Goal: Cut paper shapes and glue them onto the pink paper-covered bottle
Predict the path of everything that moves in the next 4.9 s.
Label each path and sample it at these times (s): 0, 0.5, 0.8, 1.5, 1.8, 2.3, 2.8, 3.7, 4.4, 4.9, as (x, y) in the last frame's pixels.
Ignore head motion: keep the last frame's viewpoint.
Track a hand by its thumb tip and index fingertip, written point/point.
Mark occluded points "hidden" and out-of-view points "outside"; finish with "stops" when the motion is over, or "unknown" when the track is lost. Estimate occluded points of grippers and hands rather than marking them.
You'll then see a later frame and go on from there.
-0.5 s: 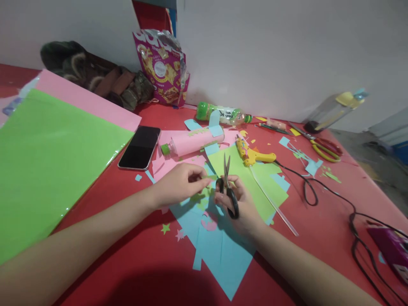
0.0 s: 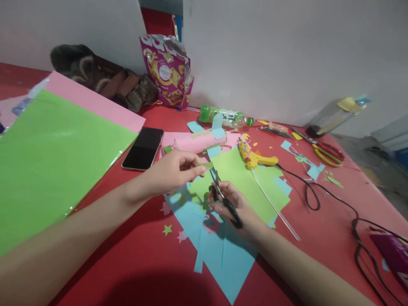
small green paper piece: (207, 166) (209, 180) (209, 179) (210, 179) (209, 180) (208, 180) (208, 181) (208, 181) (210, 180) (211, 179)
left hand: (208, 170)/(197, 179) (210, 184)/(197, 190) (210, 184)/(194, 191) (209, 182)/(193, 189) (209, 184)/(195, 191) (211, 184)/(197, 192) (211, 186)/(199, 195) (213, 186)/(196, 196) (214, 181)/(201, 194) (217, 179)/(203, 192)
right hand: (213, 208)/(216, 187) (211, 213)/(213, 190) (211, 213)/(213, 193) (225, 214)/(213, 189) (222, 212)/(213, 189) (219, 212)/(210, 189) (221, 214)/(218, 195) (222, 211)/(220, 196) (223, 204)/(219, 194) (222, 203)/(218, 193)

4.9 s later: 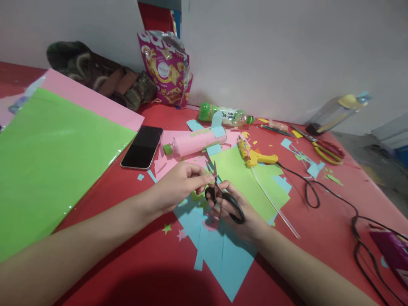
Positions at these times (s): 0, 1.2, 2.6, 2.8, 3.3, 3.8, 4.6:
black-handled scissors: (219, 192) (218, 192) (229, 191) (227, 193) (227, 192) (227, 190) (230, 189)
small green paper piece: (211, 177) (212, 180) (212, 200) (212, 204) (214, 199) (216, 198) (217, 194)
left hand: (216, 177)/(202, 190) (217, 176)/(206, 189) (211, 204)/(202, 210) (210, 209)/(200, 213) (209, 204)/(202, 209) (212, 197)/(210, 204) (218, 198)/(208, 205)
right hand: (222, 202)/(218, 192) (218, 202)/(219, 191) (216, 201)/(226, 182) (213, 206)/(223, 186) (213, 202)/(224, 186) (213, 201)/(224, 184) (216, 197)/(228, 183)

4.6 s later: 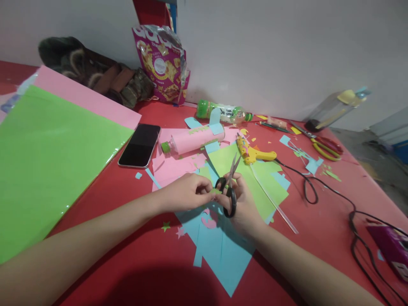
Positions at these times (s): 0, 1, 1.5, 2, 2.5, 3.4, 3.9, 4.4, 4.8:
black-handled scissors: (228, 186) (215, 193) (215, 193) (215, 193) (214, 193) (214, 195) (214, 195) (214, 194) (226, 185)
small green paper piece: (215, 191) (209, 167) (208, 170) (208, 170) (207, 170) (206, 172) (204, 172) (205, 172) (211, 183)
left hand: (216, 195)/(206, 202) (208, 170)/(200, 178) (208, 171)/(199, 179) (208, 171)/(199, 180) (207, 172)/(196, 180) (206, 174)/(196, 181) (206, 175)/(195, 182) (208, 173)/(193, 181) (211, 184)/(199, 189)
right hand: (214, 194)/(227, 180) (212, 202)/(212, 189) (212, 202)/(212, 188) (212, 202)/(212, 188) (212, 203)/(212, 190) (210, 205)/(210, 191) (210, 206)/(211, 193) (211, 206)/(210, 191) (215, 194)/(222, 181)

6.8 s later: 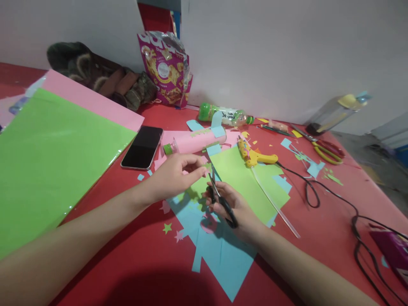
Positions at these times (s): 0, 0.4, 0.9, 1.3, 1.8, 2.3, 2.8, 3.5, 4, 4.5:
small green paper piece: (208, 167) (209, 174) (211, 177) (211, 177) (212, 174) (212, 176) stops
left hand: (207, 170)/(203, 178) (209, 175)/(203, 183) (211, 177)/(205, 186) (211, 177)/(205, 187) (212, 177)/(207, 188) (213, 180)/(210, 191) (213, 179)/(206, 193) stops
right hand: (213, 206)/(212, 185) (212, 208)/(211, 186) (214, 208)/(210, 188) (218, 209)/(211, 189) (216, 207)/(213, 191) (213, 208)/(212, 192) stops

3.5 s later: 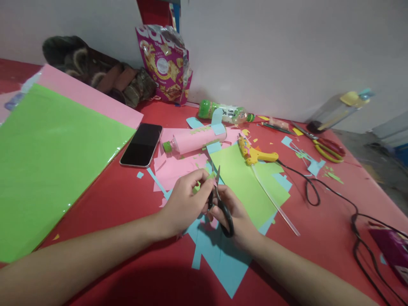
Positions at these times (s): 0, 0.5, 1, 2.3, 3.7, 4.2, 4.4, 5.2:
black-handled scissors: (217, 197) (217, 198) (216, 198) (234, 184) stops
small green paper piece: (212, 175) (212, 176) (212, 175) (218, 193) stops
left hand: (215, 178)/(208, 192) (214, 178)/(206, 193) (214, 178)/(206, 192) (214, 198)/(206, 203) (216, 193)/(208, 204) stops
right hand: (213, 207)/(211, 193) (210, 207)/(211, 192) (212, 206)/(211, 193) (219, 196)/(227, 177) (218, 194)/(230, 179) (217, 194)/(229, 178) (213, 198)/(226, 180) (213, 194)/(227, 178)

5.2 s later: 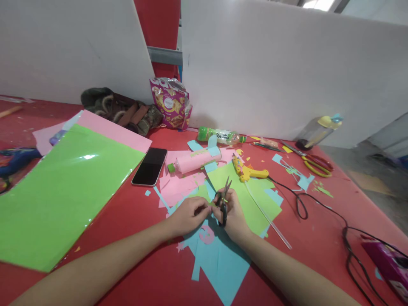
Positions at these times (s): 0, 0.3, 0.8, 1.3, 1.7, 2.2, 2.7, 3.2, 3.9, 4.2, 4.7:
black-handled scissors: (224, 200) (222, 200) (216, 198) (216, 209) (216, 214) stops
small green paper piece: (211, 206) (209, 204) (201, 185) (206, 186) (206, 192) stops
left hand: (209, 208)/(204, 217) (208, 205)/(205, 214) (198, 186)/(193, 195) (203, 187)/(198, 196) (204, 192)/(199, 202) (204, 193)/(201, 203) (205, 194)/(203, 203) (205, 193)/(204, 204) (206, 193)/(203, 203) (206, 193)/(202, 205) (204, 194)/(197, 204)
right hand: (208, 208)/(220, 193) (207, 208)/(218, 193) (218, 208)/(212, 190) (226, 222)/(207, 200) (222, 227)/(205, 208) stops

